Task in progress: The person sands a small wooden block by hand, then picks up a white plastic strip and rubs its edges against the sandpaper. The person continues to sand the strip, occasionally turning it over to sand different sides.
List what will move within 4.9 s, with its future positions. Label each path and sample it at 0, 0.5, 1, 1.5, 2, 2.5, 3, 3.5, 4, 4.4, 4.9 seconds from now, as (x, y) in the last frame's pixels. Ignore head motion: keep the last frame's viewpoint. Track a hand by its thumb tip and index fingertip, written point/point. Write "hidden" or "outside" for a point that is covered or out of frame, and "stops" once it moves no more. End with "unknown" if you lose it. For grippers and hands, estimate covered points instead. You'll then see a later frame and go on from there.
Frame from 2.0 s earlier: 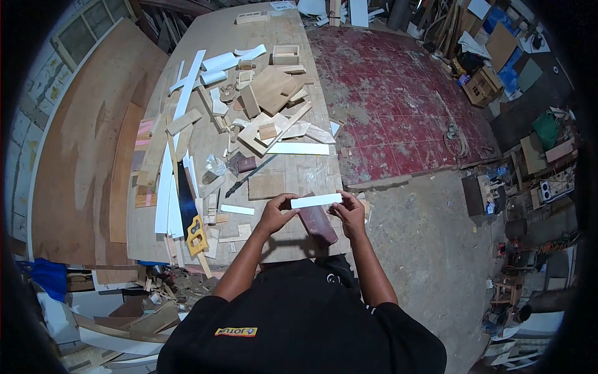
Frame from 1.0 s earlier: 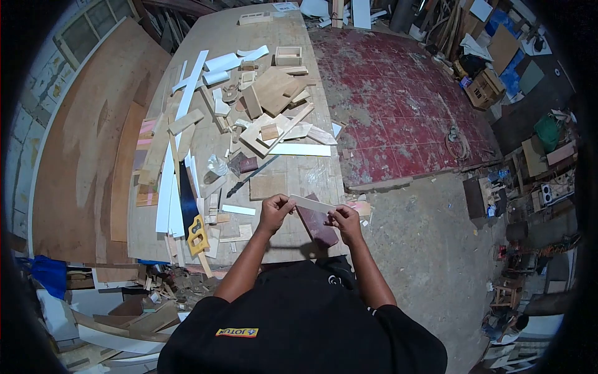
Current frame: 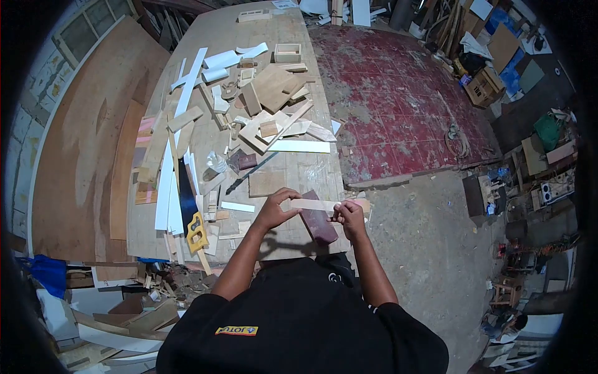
white-faced wooden strip: (314, 205) (317, 202) (316, 208) (317, 219) (312, 210) (320, 226) (314, 209) (298, 171) (302, 186) (297, 199) (286, 225)
left hand: (300, 211)/(300, 197) (300, 206)/(299, 195) (298, 200)/(299, 198) (313, 212)/(310, 196) (307, 223)/(294, 195) unknown
right hand: (337, 204)/(336, 211) (337, 205)/(334, 206) (332, 215)/(330, 211) (320, 228)/(324, 226) (314, 219)/(317, 220) (321, 235)/(325, 234) (314, 220)/(318, 221) (299, 176)/(302, 179) (302, 182)/(302, 188) (299, 195)/(294, 196) (292, 232)/(291, 229)

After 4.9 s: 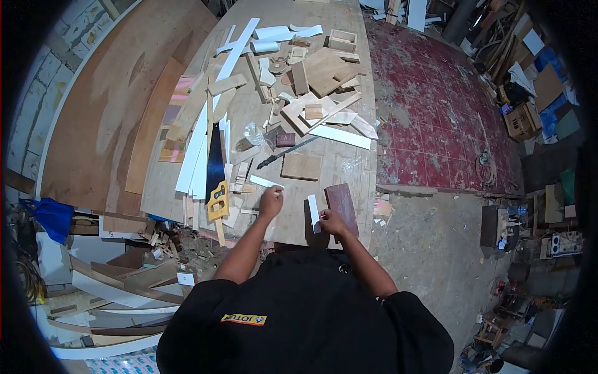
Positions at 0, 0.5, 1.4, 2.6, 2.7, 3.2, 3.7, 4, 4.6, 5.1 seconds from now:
white-faced wooden strip: (314, 213) (311, 210) (311, 210) (309, 207) (313, 199) (304, 167) stops
white-faced wooden strip: (266, 183) (270, 183) (304, 176) (371, 212) (370, 214) (362, 215) (354, 213) (348, 200) (356, 209) (350, 217)
left hand: (281, 194)/(281, 187) (278, 187)/(281, 180) (303, 164)/(304, 159) (315, 205)/(307, 202) (315, 199)/(309, 198) (312, 180)/(309, 167) (335, 222)/(334, 186) stops
right hand: (317, 221)/(317, 217) (327, 223)/(327, 217) (325, 197)/(322, 193) (355, 217)/(358, 209) (355, 218)/(357, 212) (354, 218)/(359, 216) (349, 212)/(354, 209) (344, 201)/(347, 197) (350, 207)/(354, 206) (344, 215)/(348, 213)

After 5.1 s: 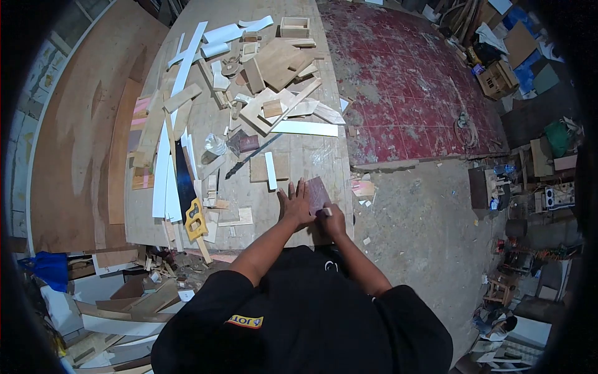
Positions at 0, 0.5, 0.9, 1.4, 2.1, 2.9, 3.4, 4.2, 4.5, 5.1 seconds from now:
white-faced wooden strip: (328, 211) (329, 211) (332, 211) (325, 196) (328, 160) (350, 180) (340, 194) (343, 195) (331, 201) (342, 212)
left hand: (313, 217)/(305, 183) (315, 217)/(305, 183) (315, 218)/(306, 184) (315, 218)/(306, 183) (310, 217)/(303, 187) (322, 188)/(320, 178) (311, 186)/(312, 180) (315, 185)/(316, 182) (310, 181)/(313, 180) (323, 190)/(325, 191)
right hand: (321, 211)/(325, 208) (323, 212)/(326, 207) (326, 210)/(328, 207) (321, 197)/(324, 190) (315, 164)/(316, 163) (334, 180)/(335, 171) (339, 196)/(336, 183) (340, 198)/(341, 185) (333, 210)/(331, 190) (335, 208)/(329, 190)

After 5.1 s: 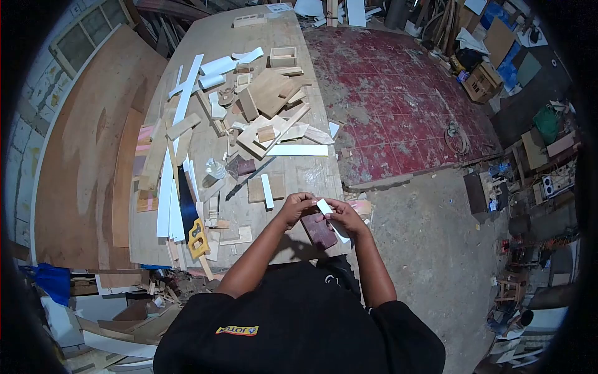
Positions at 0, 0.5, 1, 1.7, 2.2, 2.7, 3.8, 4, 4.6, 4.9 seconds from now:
white-faced wooden strip: (333, 220) (328, 218) (324, 221) (323, 220) (316, 219) (313, 217) (313, 211) (313, 209) (316, 215) hidden
left hand: (314, 200)/(316, 201) (311, 198)/(316, 198) (311, 202)/(316, 204) (310, 206)/(310, 208) (307, 230)/(300, 203) stops
right hand: (325, 216)/(319, 201) (323, 213)/(321, 193) (320, 222)/(318, 202) (320, 219)/(318, 200) (320, 222)/(319, 212) (314, 216)/(316, 207) (320, 218)/(320, 216) (316, 208)/(317, 203) (318, 212)/(318, 209) (324, 221)/(325, 221)

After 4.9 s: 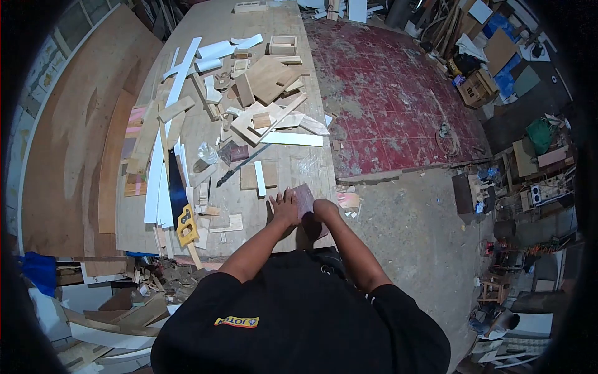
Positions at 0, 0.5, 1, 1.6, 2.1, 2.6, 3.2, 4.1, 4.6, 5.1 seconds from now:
right hand: (317, 212)/(317, 212) (313, 211)/(314, 211) (313, 219)/(315, 216) (307, 204)/(308, 196) (311, 207)/(311, 201) (310, 212)/(310, 203) (310, 203)/(311, 197) (314, 214)/(312, 212) (308, 205)/(311, 197) (309, 202)/(311, 193)

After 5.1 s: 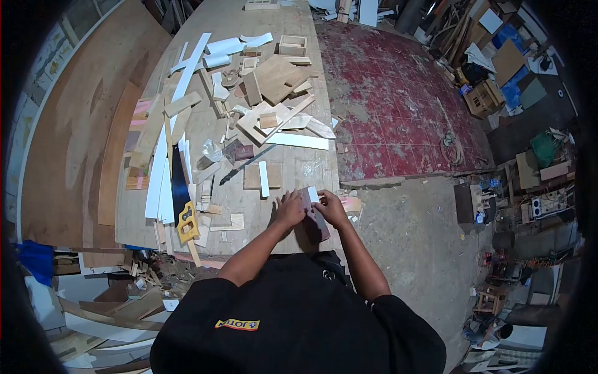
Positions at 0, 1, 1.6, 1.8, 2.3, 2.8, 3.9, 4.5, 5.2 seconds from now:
white-faced wooden strip: (318, 208) (313, 209) (308, 226) (310, 224) (316, 219) (314, 218) (312, 216) (314, 216) (314, 222)
left hand: (304, 210)/(300, 193) (306, 183)/(308, 189) (292, 215)/(297, 205) (293, 209)/(298, 199) (308, 199)/(310, 200) (309, 201)/(311, 196) (308, 200)/(310, 196) (309, 203)/(307, 200) (299, 218)/(296, 198)
right hand: (312, 206)/(315, 196) (310, 206)/(312, 200) (312, 225)/(313, 216) (305, 231)/(305, 228) (317, 215)/(311, 206) (317, 214)/(311, 206) (311, 213)/(310, 204) (311, 216)/(317, 197) (318, 220)/(318, 207)

